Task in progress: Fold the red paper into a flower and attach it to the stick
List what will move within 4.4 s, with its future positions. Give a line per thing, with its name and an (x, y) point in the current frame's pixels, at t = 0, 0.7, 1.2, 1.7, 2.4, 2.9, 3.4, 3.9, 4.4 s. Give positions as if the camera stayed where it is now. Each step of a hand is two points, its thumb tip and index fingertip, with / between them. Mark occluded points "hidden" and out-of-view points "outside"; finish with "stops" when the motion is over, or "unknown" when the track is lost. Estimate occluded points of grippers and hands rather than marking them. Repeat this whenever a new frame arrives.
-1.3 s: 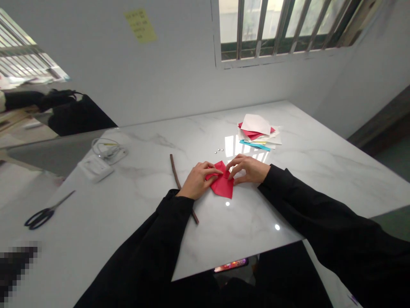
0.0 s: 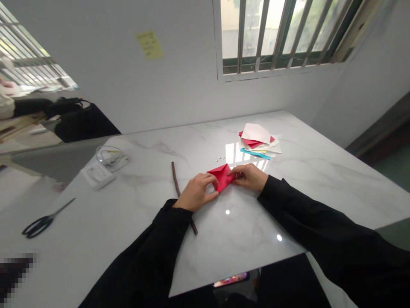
left hand: (218, 191)/(219, 189) (222, 195)/(221, 185) (219, 189)/(220, 187) (221, 189)/(224, 185) (225, 191)/(229, 184) (222, 188)/(229, 181) (220, 190)/(226, 183) (221, 190)/(222, 187) (222, 191)/(220, 190)

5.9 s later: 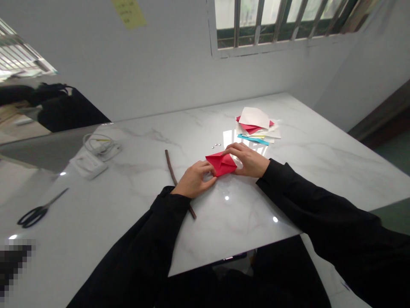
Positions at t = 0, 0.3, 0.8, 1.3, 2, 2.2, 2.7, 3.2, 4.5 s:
left hand: (216, 178)/(215, 178) (216, 179)/(220, 169) (217, 178)/(225, 158) (219, 179)/(227, 163) (220, 178)/(225, 165) (221, 173)/(225, 166) (219, 170)/(223, 165) (219, 169)/(223, 163) (223, 173)/(223, 156)
right hand: (232, 170)/(223, 158) (232, 172)/(217, 162) (233, 172)/(220, 169) (232, 172)/(224, 168) (234, 171)/(236, 171) (235, 171)/(236, 172) (234, 169)/(236, 170) (233, 168)/(235, 169) (229, 170)/(222, 171)

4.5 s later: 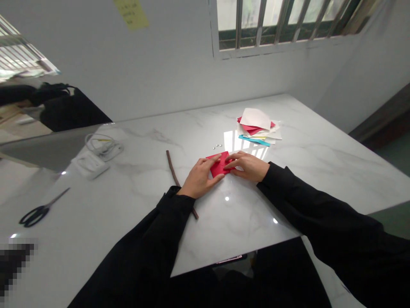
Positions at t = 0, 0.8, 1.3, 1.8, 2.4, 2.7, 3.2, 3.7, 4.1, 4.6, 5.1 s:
left hand: (224, 174)/(224, 157) (223, 173)/(223, 159) (222, 172)/(223, 158) (222, 172)/(222, 161) (213, 178)/(221, 161) (215, 172)/(220, 162) (218, 171)/(221, 161) stops
right hand: (230, 171)/(223, 172) (230, 168)/(228, 168) (229, 166)/(225, 167) (230, 165)/(226, 167) (229, 164)/(225, 162) (230, 164)/(226, 161) (230, 164)/(227, 161) (230, 163)/(228, 162) (232, 162)/(229, 160) (237, 168)/(235, 166) (236, 166)/(237, 167)

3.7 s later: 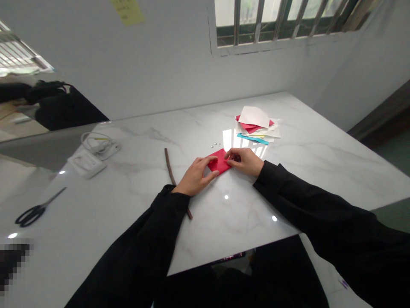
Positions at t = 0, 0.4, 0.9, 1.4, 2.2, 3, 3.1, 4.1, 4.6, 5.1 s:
right hand: (229, 162)/(226, 161) (230, 161)/(227, 159) (236, 167)/(234, 165) (234, 165)/(235, 166) (230, 166)/(234, 167) (226, 169)/(233, 168) (225, 167)/(232, 168) (224, 164)/(228, 166) stops

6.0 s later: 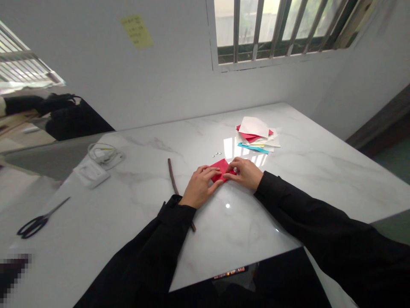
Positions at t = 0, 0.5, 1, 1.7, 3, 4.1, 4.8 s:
left hand: (225, 182)/(224, 176) (224, 182)/(223, 176) (222, 183)/(223, 176) (223, 183)/(223, 176) (220, 183)/(220, 173) (213, 167)/(210, 167) (214, 170)/(214, 170)
right hand: (224, 176)/(228, 175) (225, 176)/(229, 174) (234, 172)/(232, 170) (228, 177)/(224, 168) (229, 178)/(223, 176) (227, 179)/(222, 176) (224, 176)/(219, 174)

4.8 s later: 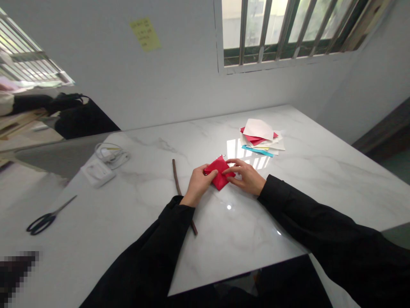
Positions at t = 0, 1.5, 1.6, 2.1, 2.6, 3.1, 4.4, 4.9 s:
red folded paper: (218, 173) (220, 174) (220, 174) (221, 174) (221, 174) (193, 158) (201, 162) (207, 166)
left hand: (218, 171)/(218, 172) (224, 170)/(222, 167) (224, 170)/(222, 168) (224, 170)/(221, 169) (225, 173)/(223, 170) (194, 159)/(188, 157) (204, 162)/(197, 160) (209, 165)/(204, 162)
right hand: (228, 178)/(223, 176) (225, 175)/(228, 177) (225, 175)/(229, 177) (226, 173)/(229, 175) (225, 174)/(229, 174) (235, 159)/(234, 156) (219, 156)/(218, 158) (225, 155)/(227, 157)

